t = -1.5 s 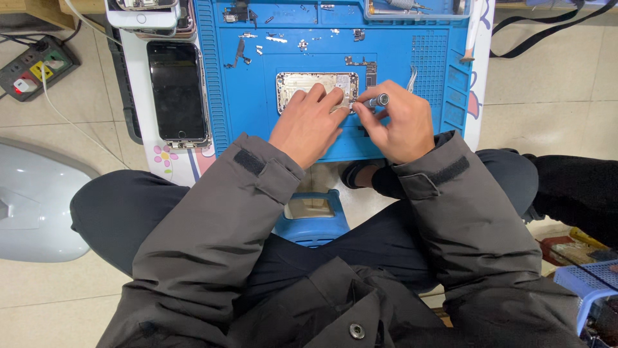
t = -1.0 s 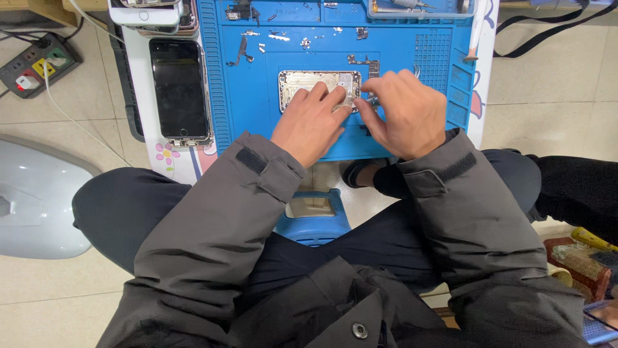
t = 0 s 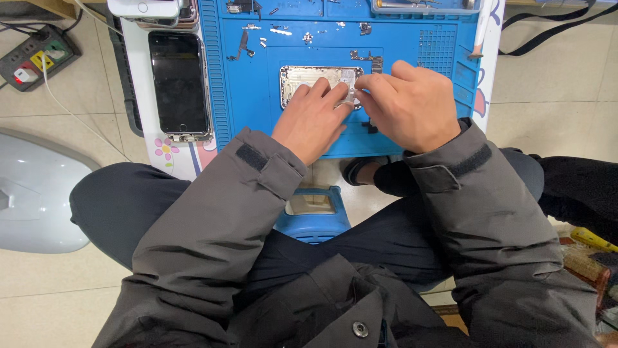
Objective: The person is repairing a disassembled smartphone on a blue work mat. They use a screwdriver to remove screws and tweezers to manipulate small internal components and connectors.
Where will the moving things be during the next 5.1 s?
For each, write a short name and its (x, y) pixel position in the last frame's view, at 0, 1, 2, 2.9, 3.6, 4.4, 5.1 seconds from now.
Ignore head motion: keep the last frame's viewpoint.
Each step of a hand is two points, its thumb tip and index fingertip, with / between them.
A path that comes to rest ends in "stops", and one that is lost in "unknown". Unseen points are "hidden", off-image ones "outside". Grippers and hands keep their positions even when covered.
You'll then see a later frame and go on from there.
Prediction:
right hand: (362, 86)/(363, 85) (360, 87)/(363, 89) (381, 87)/(366, 87) (366, 92)/(366, 86) (368, 92)/(367, 87) (374, 89)/(364, 89) (361, 90)/(364, 87)

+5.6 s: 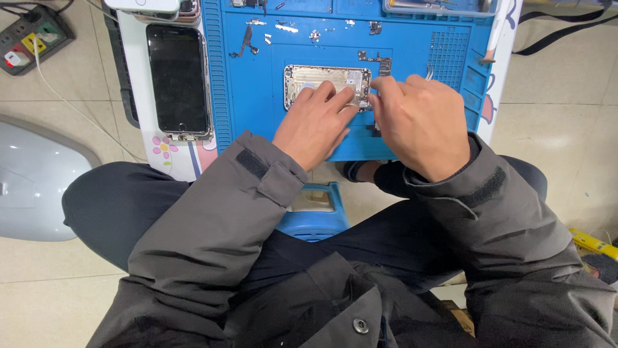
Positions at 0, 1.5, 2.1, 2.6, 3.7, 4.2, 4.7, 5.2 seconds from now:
blue precision screwdriver: hidden (367, 102) (437, 89) (446, 80) outside outside (468, 3) (468, 3)
small black flex cable component: (247, 3) (247, 3) (247, 3) (247, 3) (247, 3) (247, 3) (247, 3) outside
left hand: (348, 127)/(350, 112) (348, 126)/(352, 110) (343, 118)/(352, 107) (344, 120)/(360, 101) (353, 122)/(358, 105) (357, 126)/(357, 102) (317, 49)/(307, 16) (296, 19)/outside
right hand: (378, 97)/(380, 92) (374, 102)/(373, 91) (433, 75)/(435, 65) (437, 67)/(435, 64) outside outside (480, 5)/outside (473, 20)/(474, 7)

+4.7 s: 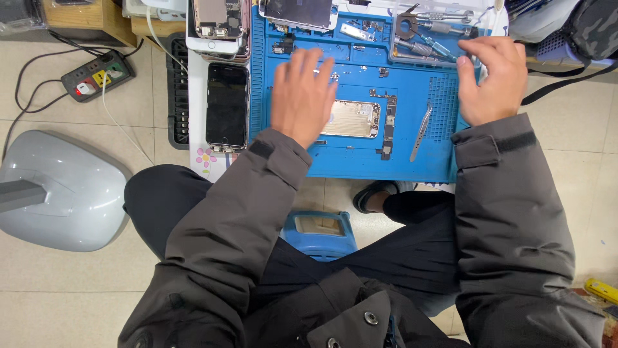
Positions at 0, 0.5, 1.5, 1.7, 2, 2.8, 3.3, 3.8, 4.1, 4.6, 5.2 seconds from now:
small black flex cable component: (284, 46) (292, 43) (394, 95) (392, 98) (375, 109) (380, 114) (376, 116) (370, 115) stops
left hand: (335, 85)/(328, 60) (319, 63)/(301, 44) (394, 135)/(398, 96) (375, 114)/(381, 93) (370, 116)/(370, 107) (379, 127)/(376, 129) (372, 126)/(371, 121) (356, 142)/(349, 137) (356, 146)/(353, 134) (358, 150)/(359, 126) (372, 155)/(372, 117)
right hand: (462, 56)/(461, 42) (456, 66)/(457, 56) (392, 99)/(384, 86) (394, 97)/(389, 84) (380, 109)/(378, 105) (380, 112)/(379, 105) (379, 110)/(378, 109) (372, 110)/(369, 106) stops

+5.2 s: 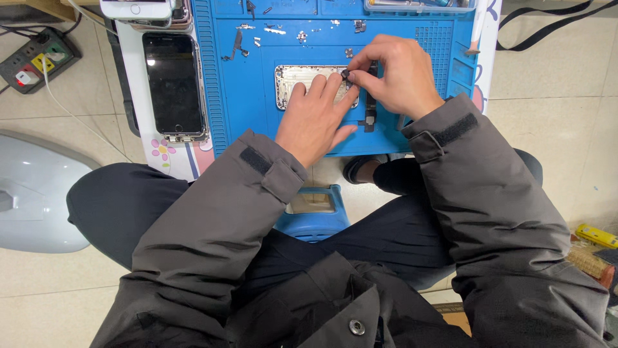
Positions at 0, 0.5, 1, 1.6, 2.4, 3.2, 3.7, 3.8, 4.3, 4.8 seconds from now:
left hand: (356, 127)/(351, 84) (357, 133)/(355, 83) (355, 139)/(354, 81) (351, 131)/(348, 81) (353, 132)/(351, 81) (351, 134)/(351, 81) (349, 135)/(350, 81) (349, 134)/(351, 81) (349, 123)/(341, 80) (355, 114)/(345, 80)
right hand: (352, 69)/(351, 70) (359, 65)/(361, 61) (359, 71)/(357, 67) (355, 68)/(357, 57) (362, 63)/(356, 64) stops

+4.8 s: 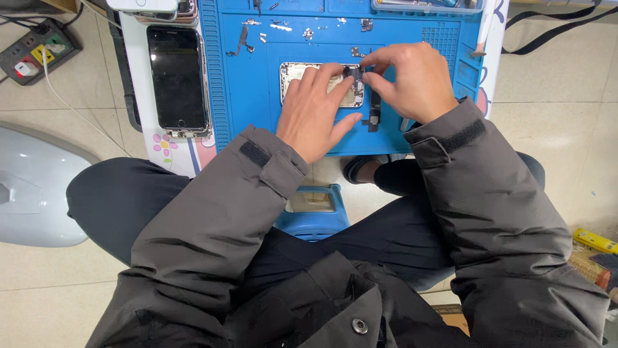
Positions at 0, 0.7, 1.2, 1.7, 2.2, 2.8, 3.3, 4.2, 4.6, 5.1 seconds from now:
small black flex cable component: (354, 74) (359, 79) (432, 82) (444, 102) hidden hidden hidden hidden hidden hidden
curved metal tweezers: (406, 124) (406, 124) (406, 124) (406, 124) (412, 96) (415, 99) (426, 93) (379, 97) (374, 99) (372, 100)
left hand: (360, 113)/(351, 79) (366, 108)/(360, 74) (359, 116)/(356, 86) (355, 120)/(356, 84) (354, 120)/(354, 89) outside/(267, 1) outside (341, 89)/(351, 74) (341, 94)/(350, 79) (342, 95)/(349, 80)
right hand: (365, 72)/(361, 61) (363, 62)/(355, 65) (435, 59)/(436, 59) (445, 88)/(444, 83) (410, 73)/(429, 84) (410, 77)/(425, 88) (420, 70)/(431, 82) (381, 92)/(374, 87) (378, 98)/(370, 95) (376, 97)/(368, 98)

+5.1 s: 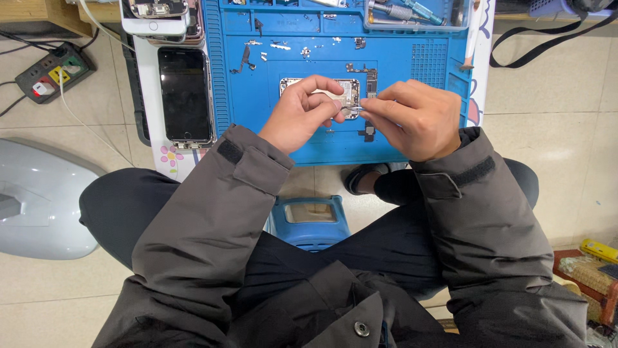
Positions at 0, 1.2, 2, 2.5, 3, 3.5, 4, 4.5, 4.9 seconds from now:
silver phone rear housing: (321, 99) (327, 100) (353, 116) (341, 130) (341, 137) stops
curved metal tweezers: (363, 109) (378, 87) (381, 82) (374, 90) (362, 98) stops
left hand: (337, 106)/(344, 93) (331, 96)/(339, 80) (351, 112)/(342, 67) (349, 117)/(335, 72) (348, 117)/(345, 91) (346, 103)/(349, 94) (341, 97)/(347, 94) stops
right hand: (368, 107)/(361, 108) (379, 90)/(380, 82) (389, 79)/(381, 78) (381, 87)/(376, 89) (368, 95)/(361, 94) (368, 99)/(364, 98) stops

